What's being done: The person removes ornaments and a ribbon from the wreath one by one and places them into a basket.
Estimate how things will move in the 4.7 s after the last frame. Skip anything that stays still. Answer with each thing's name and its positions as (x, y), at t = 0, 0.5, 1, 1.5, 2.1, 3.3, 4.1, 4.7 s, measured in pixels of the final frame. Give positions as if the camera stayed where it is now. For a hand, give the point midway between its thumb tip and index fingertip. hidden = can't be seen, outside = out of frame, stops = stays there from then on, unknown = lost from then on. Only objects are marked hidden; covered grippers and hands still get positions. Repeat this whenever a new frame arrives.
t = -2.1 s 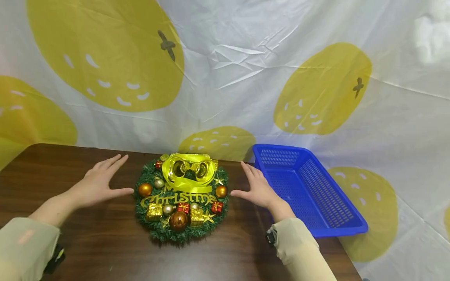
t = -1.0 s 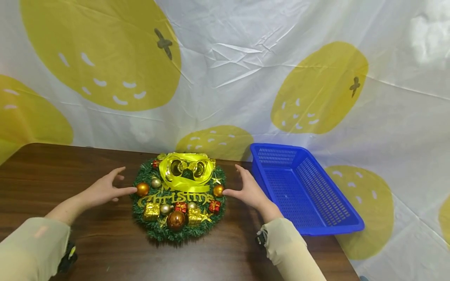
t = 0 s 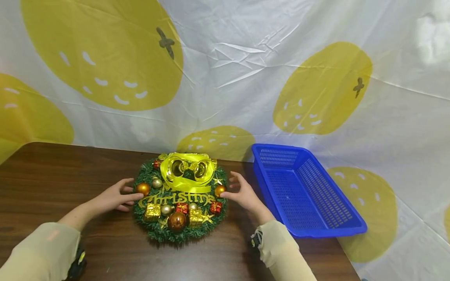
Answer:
orange ball ornament: (220, 190) (220, 190) (220, 190) (220, 190) (222, 186) (236, 170) (257, 157) (277, 151)
right hand: (228, 179) (224, 181) (222, 183) (221, 187) (224, 181) (236, 165) (256, 152) (274, 147)

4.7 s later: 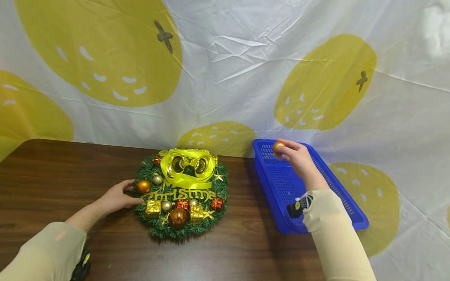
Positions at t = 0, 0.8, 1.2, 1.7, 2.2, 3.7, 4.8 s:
orange ball ornament: (278, 148) (289, 161) (290, 170) (295, 175) (287, 202) stops
right hand: (275, 143) (287, 157) (287, 166) (292, 171) (296, 171) (238, 161) (205, 184)

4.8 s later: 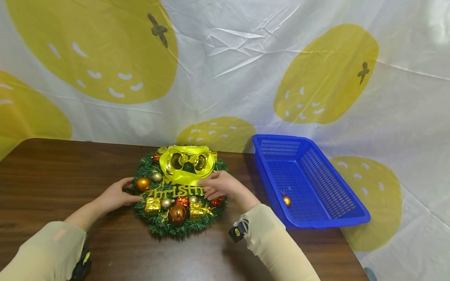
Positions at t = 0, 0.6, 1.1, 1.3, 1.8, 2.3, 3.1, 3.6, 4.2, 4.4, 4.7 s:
small pale gold ball ornament: (193, 200) (193, 200) (194, 199) (194, 199) (195, 198) (199, 191) (203, 182) (207, 175) (215, 167) (220, 163) (226, 160)
right hand: (204, 181) (196, 193) (194, 198) (194, 198) (196, 191) (200, 185) (206, 177) (210, 170) (219, 162) (223, 159) (229, 157)

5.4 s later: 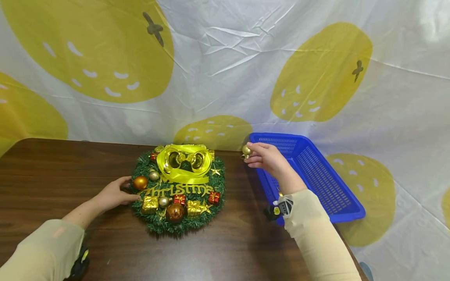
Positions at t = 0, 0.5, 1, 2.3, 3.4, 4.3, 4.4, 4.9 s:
small pale gold ball ornament: (247, 149) (266, 147) (280, 150) hidden hidden hidden hidden hidden
right hand: (248, 146) (267, 144) (281, 146) (286, 156) (246, 151) (206, 172) (203, 174) (191, 187)

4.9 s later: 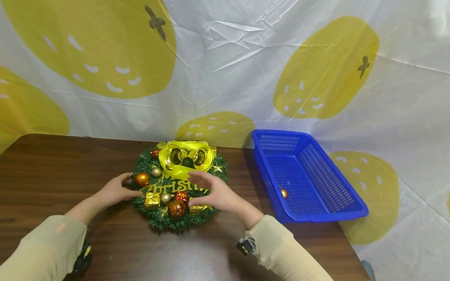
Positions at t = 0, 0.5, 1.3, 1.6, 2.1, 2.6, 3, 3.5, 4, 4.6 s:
large shiny bronze ball ornament: (176, 209) (176, 209) (176, 209) (176, 209) (177, 206) (183, 195) (187, 190) (197, 181) (209, 170) (221, 159)
right hand: (193, 184) (186, 194) (181, 205) (181, 206) (182, 203) (187, 194) (191, 187) (200, 178) (211, 168) (223, 157)

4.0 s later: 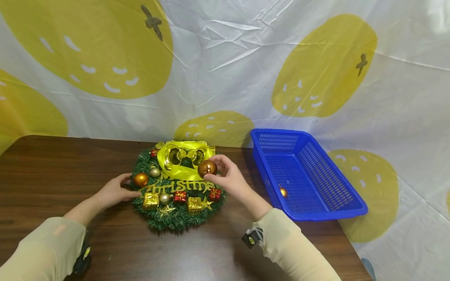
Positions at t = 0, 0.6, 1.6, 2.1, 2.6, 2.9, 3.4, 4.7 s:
large shiny bronze ball ornament: (207, 169) (220, 158) (253, 141) (269, 140) (280, 144) (281, 150) (281, 157) (270, 168)
right hand: (210, 167) (222, 157) (253, 141) (269, 138) (280, 142) (279, 147) (277, 155) (275, 150)

